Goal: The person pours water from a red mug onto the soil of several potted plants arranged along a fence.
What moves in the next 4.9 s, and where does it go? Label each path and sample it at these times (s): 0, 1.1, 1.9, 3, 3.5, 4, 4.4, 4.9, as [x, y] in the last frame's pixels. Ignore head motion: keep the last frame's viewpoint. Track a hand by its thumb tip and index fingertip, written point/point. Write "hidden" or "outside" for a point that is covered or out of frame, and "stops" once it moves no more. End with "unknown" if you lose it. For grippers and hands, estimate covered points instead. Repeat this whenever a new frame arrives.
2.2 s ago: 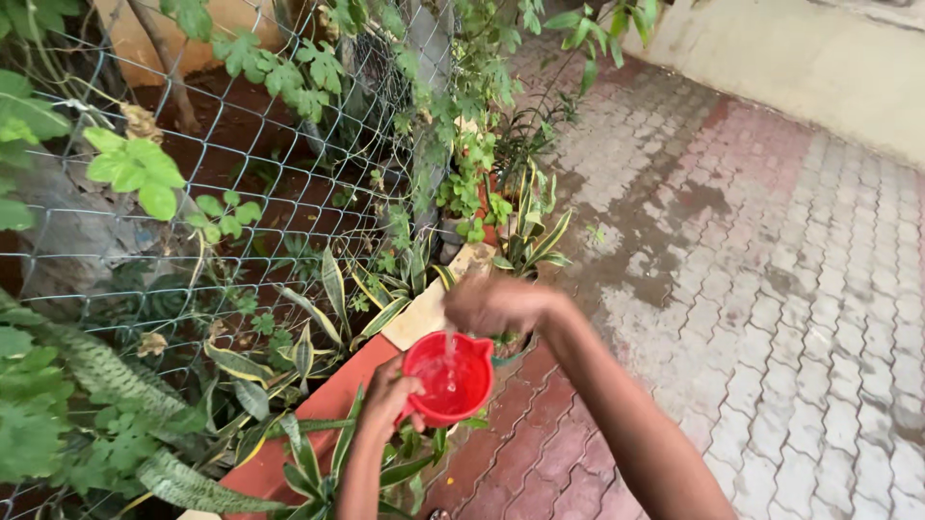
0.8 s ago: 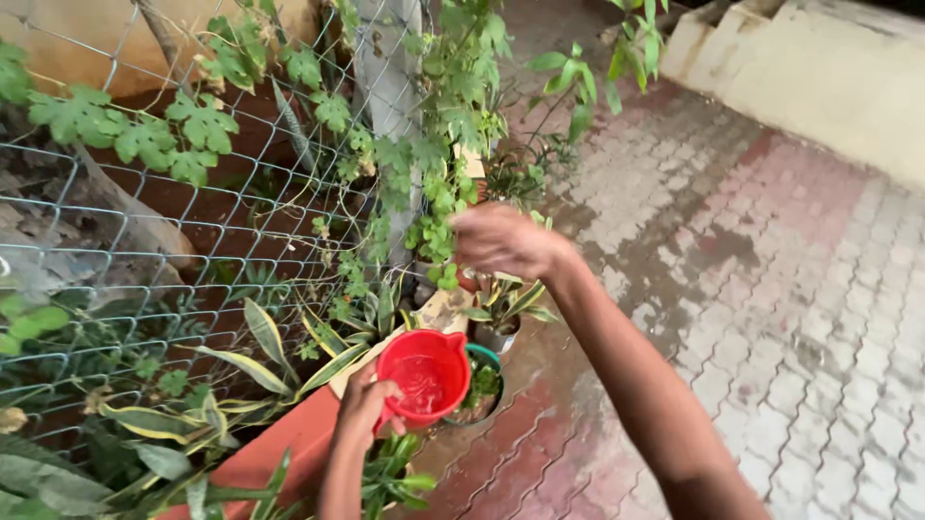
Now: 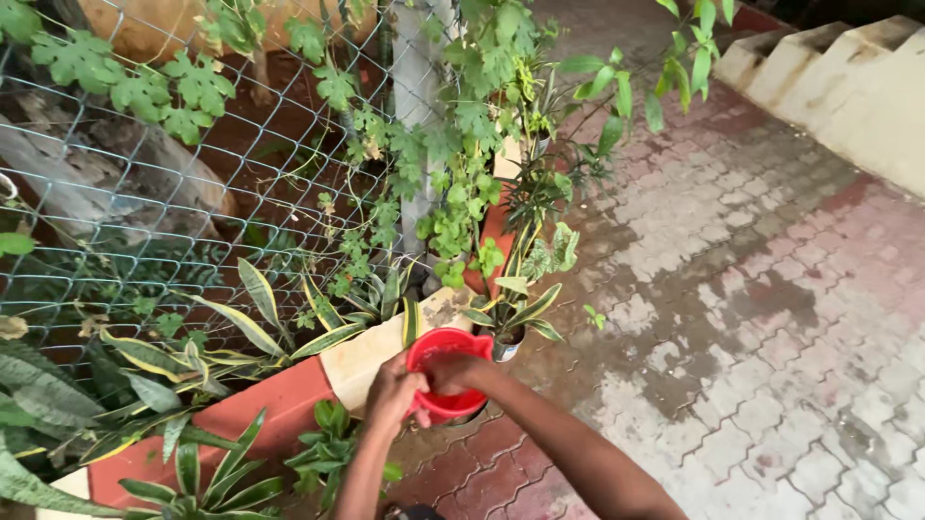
red plastic mug: [448, 376] [457, 350] [461, 327] [449, 328] [462, 323] [453, 337] [440, 343] [517, 325]
left hand: [420, 383]/[424, 346] [430, 353]/[438, 321] [436, 337]/[441, 310] [423, 342]/[415, 314] [438, 335]/[437, 310] [430, 347]/[434, 319] [416, 356]/[421, 330] [494, 332]/[498, 311]
right hand: [431, 388]/[420, 388] [446, 354]/[447, 358] [555, 105]/[573, 126] [507, 160]/[514, 163] [464, 299]/[459, 308] [511, 174]/[528, 194] [448, 190]/[434, 180] [517, 357]/[509, 356]

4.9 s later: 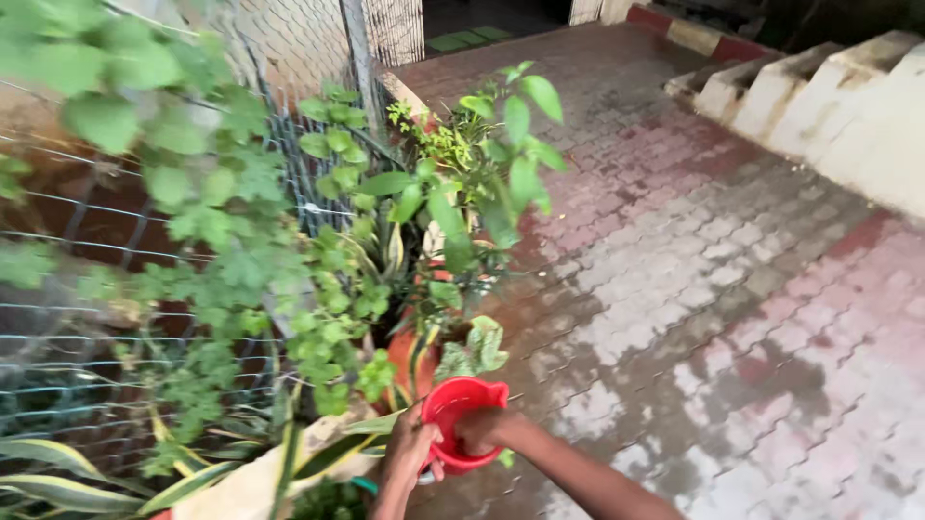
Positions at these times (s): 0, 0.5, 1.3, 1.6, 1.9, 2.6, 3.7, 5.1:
red plastic mug: [462, 423] [584, 389] [556, 301] [516, 287] [474, 279] [428, 300] [409, 320] [414, 447]
left hand: [435, 433]/[444, 406] [553, 393]/[564, 373] [538, 306]/[538, 285] [497, 292]/[496, 273] [454, 289]/[446, 268] [408, 312]/[398, 300] [395, 337]/[390, 330] [409, 479]/[385, 460]
right hand: [472, 454]/[465, 452] [579, 428]/[578, 426] [540, 343]/[533, 337] [503, 317]/[499, 319] [483, 160]/[498, 176] [426, 285]/[419, 293] [408, 219]/[393, 218] [384, 399]/[391, 409]

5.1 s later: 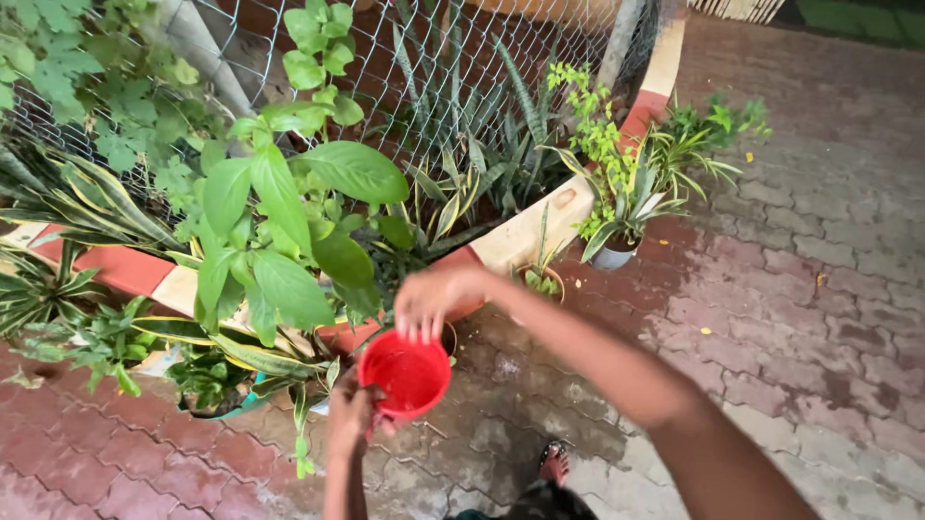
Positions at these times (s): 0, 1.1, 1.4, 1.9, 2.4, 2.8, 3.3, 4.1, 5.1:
red plastic mug: [403, 374] [390, 363] [461, 336] [481, 297] [518, 280] [610, 289] [601, 249] [620, 233] [636, 225]
left hand: [376, 393]/[377, 362] [367, 384]/[367, 358] [426, 342]/[433, 332] [453, 308]/[459, 291] [494, 288]/[497, 271] [581, 284]/[587, 282] [572, 250]/[577, 231] [592, 230]/[596, 209] [608, 219]/[613, 202]
right hand: [408, 320]/[410, 332] [412, 207]/[408, 212] [453, 346]/[443, 348] [589, 148]/[614, 174] [598, 180]/[588, 168] [586, 305]/[577, 309] [719, 99]/[723, 112] [598, 234]/[593, 243] [620, 228]/[615, 231]

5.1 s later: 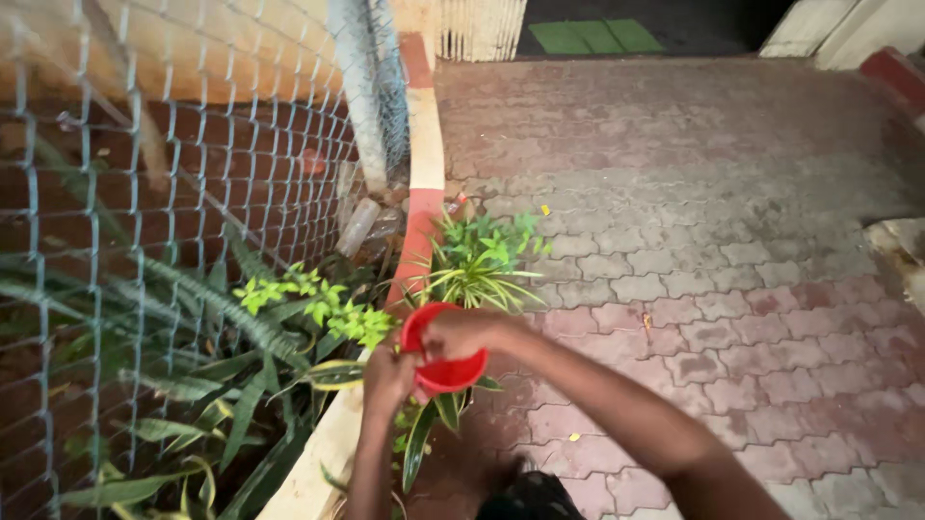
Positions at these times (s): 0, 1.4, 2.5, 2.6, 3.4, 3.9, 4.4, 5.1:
red plastic mug: [442, 348] [392, 346] [380, 362] [400, 360] [366, 333] [437, 336] [425, 328] [416, 343]
left hand: [411, 360]/[411, 331] [362, 365]/[362, 337] [349, 378]/[351, 362] [367, 368]/[368, 355] [341, 355]/[341, 328] [407, 350]/[402, 324] [403, 353]/[395, 326] [393, 372]/[373, 351]
right hand: [429, 357]/[428, 358] [393, 361]/[384, 368] [384, 306]/[378, 314] [398, 364]/[393, 370] [408, 153]/[420, 168] [420, 352]/[418, 356] [438, 110]/[467, 122] [405, 369]/[399, 378]

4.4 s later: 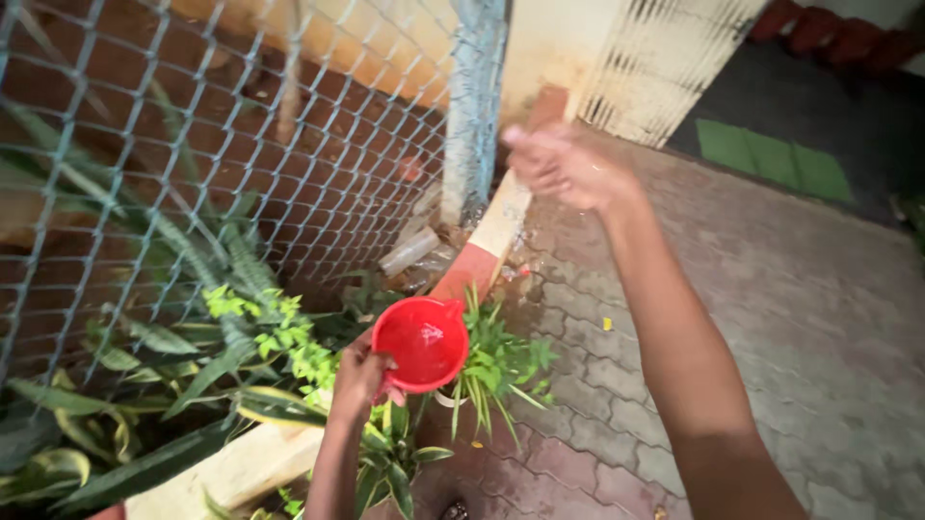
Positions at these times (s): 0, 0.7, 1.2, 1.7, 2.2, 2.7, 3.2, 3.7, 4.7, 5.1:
red plastic mug: [419, 344] [401, 354] [360, 389] [375, 405] [346, 390] [310, 417] [253, 469] outside outside outside
left hand: [386, 358]/[394, 328] [366, 372]/[362, 342] [326, 416]/[318, 375] [344, 419]/[329, 399] [325, 424]/[307, 401] [284, 445]/[256, 430] [220, 509]/[199, 485] outside outside outside
right hand: [514, 147]/[538, 171] [389, 370]/[381, 375] [334, 229]/[363, 242] [352, 429]/[357, 432] [283, 268]/[313, 264] [285, 349]/[293, 357] [221, 418]/[232, 415] [91, 452]/[114, 441] outside [21, 465]/[13, 453]

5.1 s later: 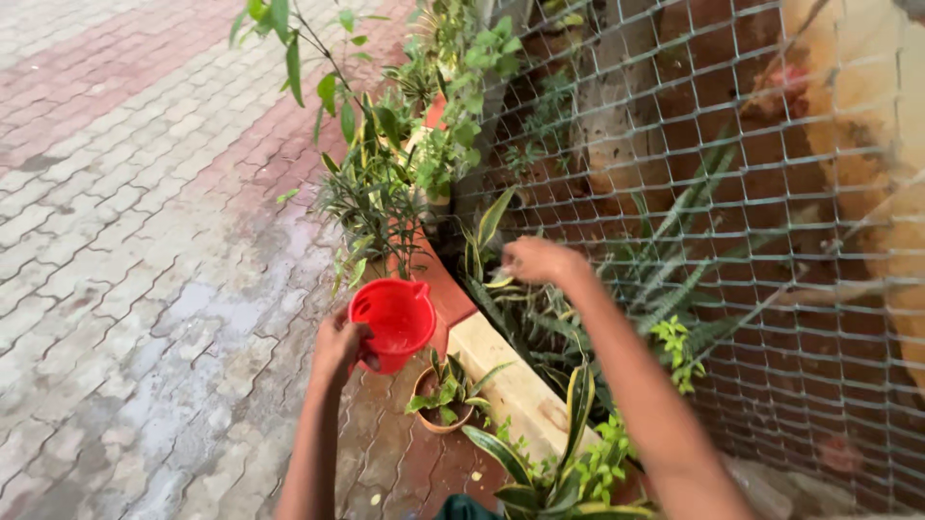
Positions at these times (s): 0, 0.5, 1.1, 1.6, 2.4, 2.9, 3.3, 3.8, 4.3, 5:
red plastic mug: [392, 321] [431, 322] [377, 290] [398, 308] [375, 305] [420, 303] [433, 287] [382, 287] [309, 286] [306, 246]
left hand: [367, 327]/[373, 304] [404, 310]/[408, 286] [352, 302]/[352, 279] [374, 300]/[369, 287] [344, 291]/[334, 299] [391, 292]/[386, 293] [397, 283]/[390, 286] [346, 284]/[346, 289] [270, 289]/[267, 293] [273, 246]/[272, 237]
right hand: [510, 277]/[513, 268] [399, 339]/[400, 343] [461, 92]/[478, 122] [398, 315]/[398, 315] [463, 159]/[467, 179] [413, 319]/[411, 319] [514, 138]/[525, 158] [432, 236]/[432, 237] [312, 309]/[317, 302] [319, 280]/[326, 280]

